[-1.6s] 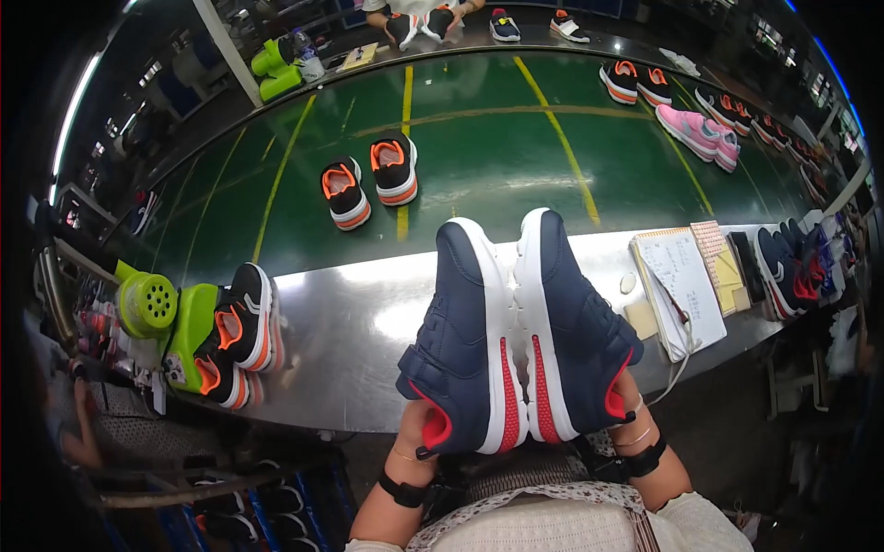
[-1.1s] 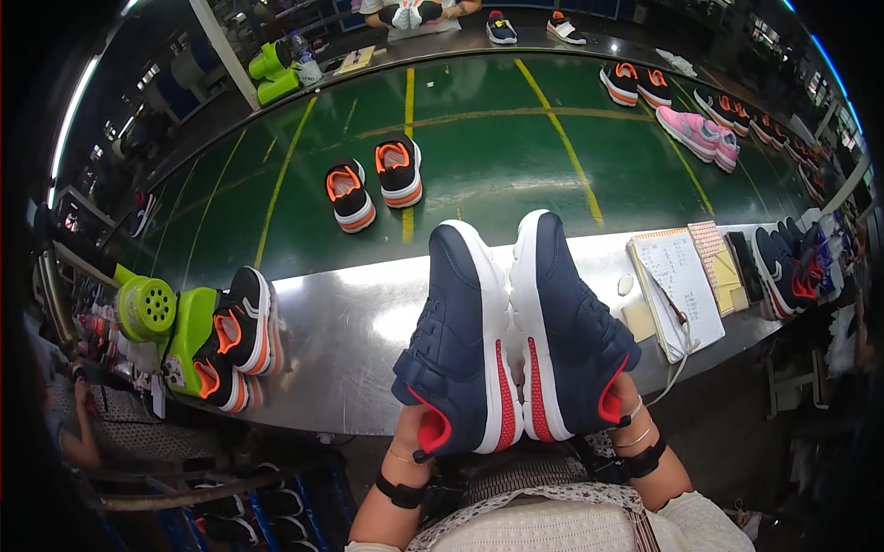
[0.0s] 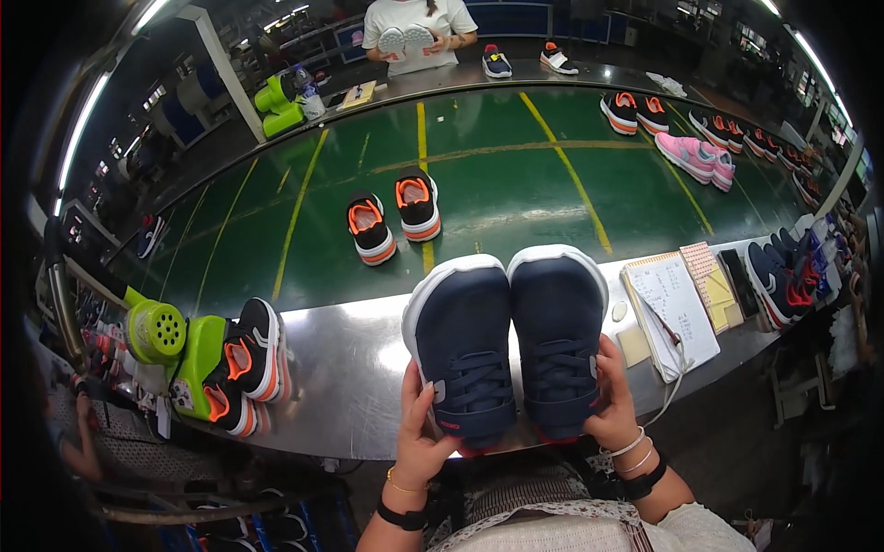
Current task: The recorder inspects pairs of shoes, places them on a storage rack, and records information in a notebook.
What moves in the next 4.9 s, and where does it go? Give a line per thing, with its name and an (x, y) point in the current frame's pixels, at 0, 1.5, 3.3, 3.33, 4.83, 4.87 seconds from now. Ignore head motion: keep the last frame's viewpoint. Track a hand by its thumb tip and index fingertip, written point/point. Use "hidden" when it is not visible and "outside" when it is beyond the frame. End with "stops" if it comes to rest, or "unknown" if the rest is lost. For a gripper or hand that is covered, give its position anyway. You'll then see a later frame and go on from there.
navy sneaker with red lining: (461, 352) (451, 368) (365, 338) (363, 338) (321, 340) (320, 340)
navy sneaker with red lining: (558, 342) (541, 354) (544, 326) (542, 326) (482, 332) (482, 332)
left hand: (466, 434)/(434, 385) (426, 364)/(436, 349) (372, 367)/(380, 343) (371, 367)/(380, 343) (347, 364)/(354, 341) (347, 364)/(354, 341)
right hand: (565, 415)/(591, 358) (589, 346)/(578, 326) (576, 340)/(573, 324) (576, 340)/(571, 324) (549, 346)/(542, 331) (548, 346)/(542, 331)

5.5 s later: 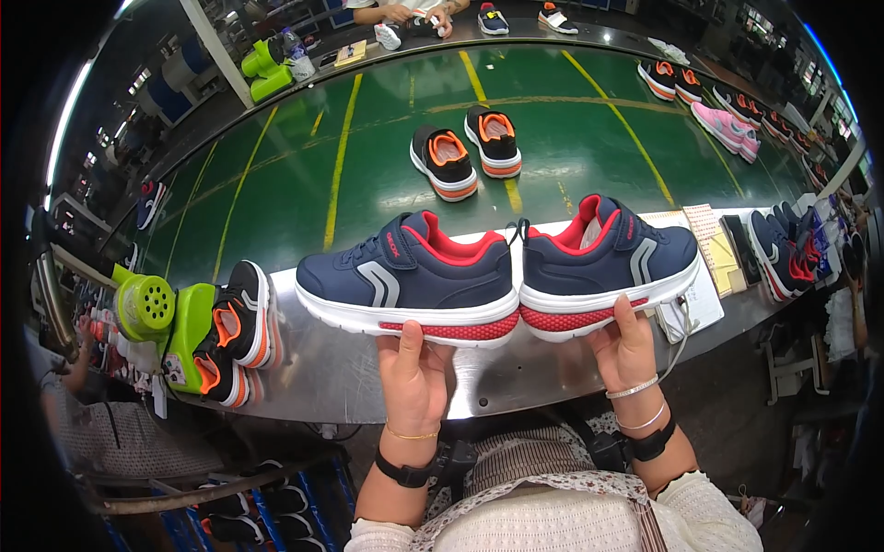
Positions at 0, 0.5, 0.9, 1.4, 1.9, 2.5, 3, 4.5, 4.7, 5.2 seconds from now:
navy sneaker with red lining: (412, 284) (400, 285) (420, 310) (379, 294) stops
navy sneaker with red lining: (605, 270) (601, 271) (558, 299) (442, 286) stops
red pen: hidden hidden hidden hidden hidden hidden (667, 240) (658, 227) (651, 225) (649, 221)
left hand: (410, 322)/(400, 295) (397, 323)/(393, 294) (379, 326)/(406, 304) (384, 352)/(385, 330) (348, 351)/(350, 341) (342, 346)/(344, 339) (337, 343)/(340, 335) (325, 330)/(329, 323) unknown
right hand: (621, 295)/(609, 280) (613, 300)/(605, 287) (594, 307)/(566, 294) (613, 300)/(616, 271) (677, 258)/(676, 251) (668, 252)/(663, 236) (659, 238)/(655, 223) (617, 218)/(622, 228) stops

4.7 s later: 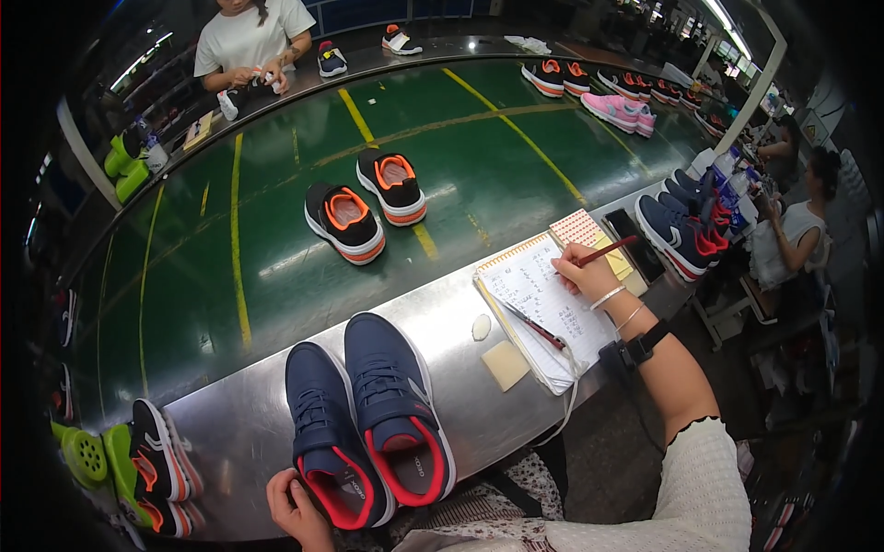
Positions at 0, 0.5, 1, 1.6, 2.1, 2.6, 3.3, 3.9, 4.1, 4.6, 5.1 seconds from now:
navy sneaker with red lining: (333, 435) (333, 435) (333, 435) (336, 443) (585, 327) (706, 389) outside (701, 474) (689, 477) outside hidden
navy sneaker with red lining: (398, 407) (398, 407) (398, 407) (390, 394) (516, 411) (666, 443) outside (687, 520) (684, 523) hidden hidden
red pen: (599, 254) (596, 250) (596, 269) (596, 295) (596, 295) (596, 295) (596, 295) (596, 295) hidden hidden hidden
right hand: (554, 263)/(563, 270) (555, 259)/(564, 267) (570, 308)/(551, 290) (407, 526)/(388, 483) (686, 415)/(613, 372) (725, 457)/(714, 427) outside (697, 501)/(699, 496) (693, 498)/(689, 495) outside unknown

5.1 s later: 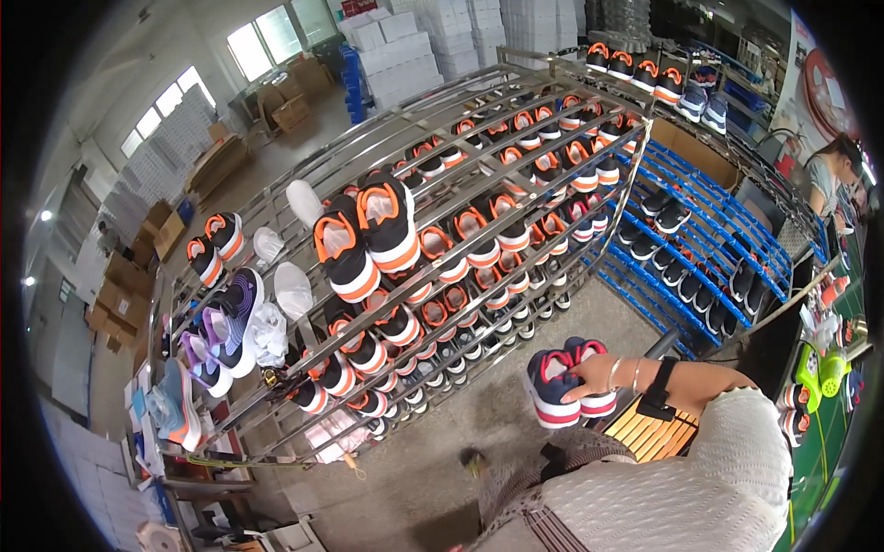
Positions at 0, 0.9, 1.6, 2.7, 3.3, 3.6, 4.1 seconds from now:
navy sneaker with red lining: (552, 388) (550, 135) (536, 138) stops
navy sneaker with red lining: (591, 378) (565, 103) (554, 115) stops
left hand: (410, 541)/(410, 537) (428, 414)/(419, 412) (407, 414)/(385, 413) (298, 417)/(287, 417) (336, 459)/(316, 456) (402, 464)/(381, 452) (434, 446)/(421, 432)
right hand: (565, 406)/(571, 377) (595, 164)/(587, 135) (508, 289)/(499, 271) (409, 361)/(399, 340) (515, 286)/(517, 269) (536, 247)/(535, 235) (461, 326)/(469, 316)

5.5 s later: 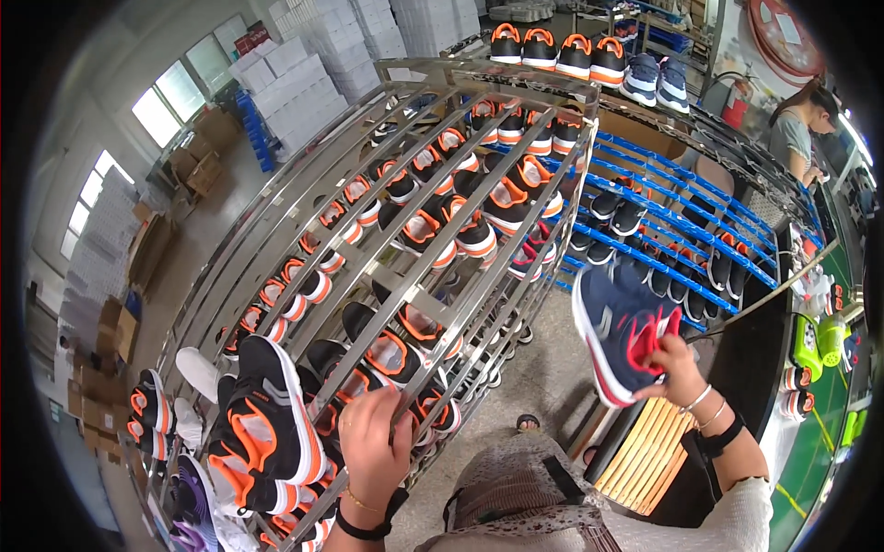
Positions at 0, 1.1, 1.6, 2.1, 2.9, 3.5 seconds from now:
pair of black and orange sneakers: hidden hidden outside outside outside (754, 544)
left hand: (404, 422)/(397, 402) (426, 437)/(394, 410) (413, 395)/(372, 367) (473, 384)/(450, 344) (721, 494)/(733, 483) (764, 460)/(773, 459)
right hand: (634, 402)/(645, 368) (444, 294)/(439, 274) (488, 475)/(492, 451) outside/(645, 550) outside (747, 536)/(746, 542)

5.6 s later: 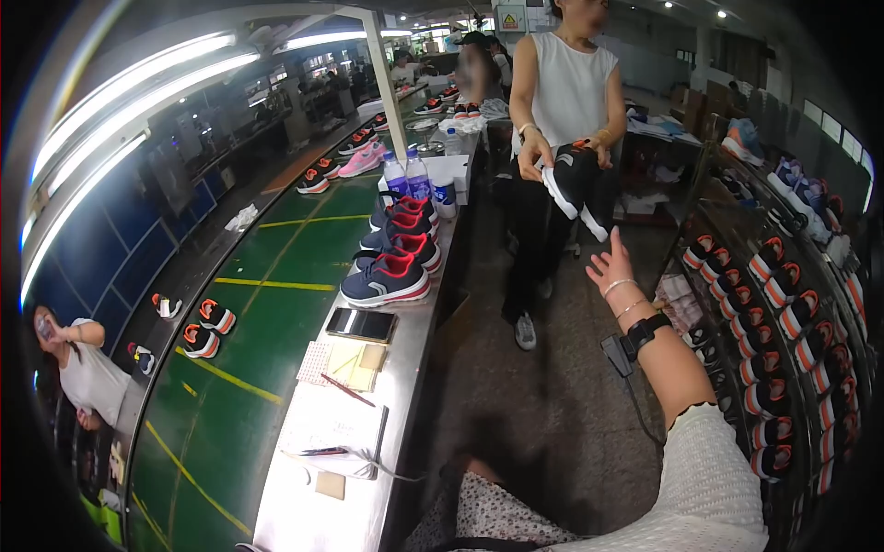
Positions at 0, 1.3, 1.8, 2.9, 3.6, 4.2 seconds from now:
black sneaker with orange lining: (569, 179) (488, 478) outside outside outside outside
black sneaker with orange lining: (598, 204) (499, 379) (309, 520) (298, 544) stops
left hand: outside outside/(392, 516) outside outside outside outside
right hand: (615, 227)/(611, 239) (542, 450)/(523, 441) (340, 535)/(328, 498) outside outside outside

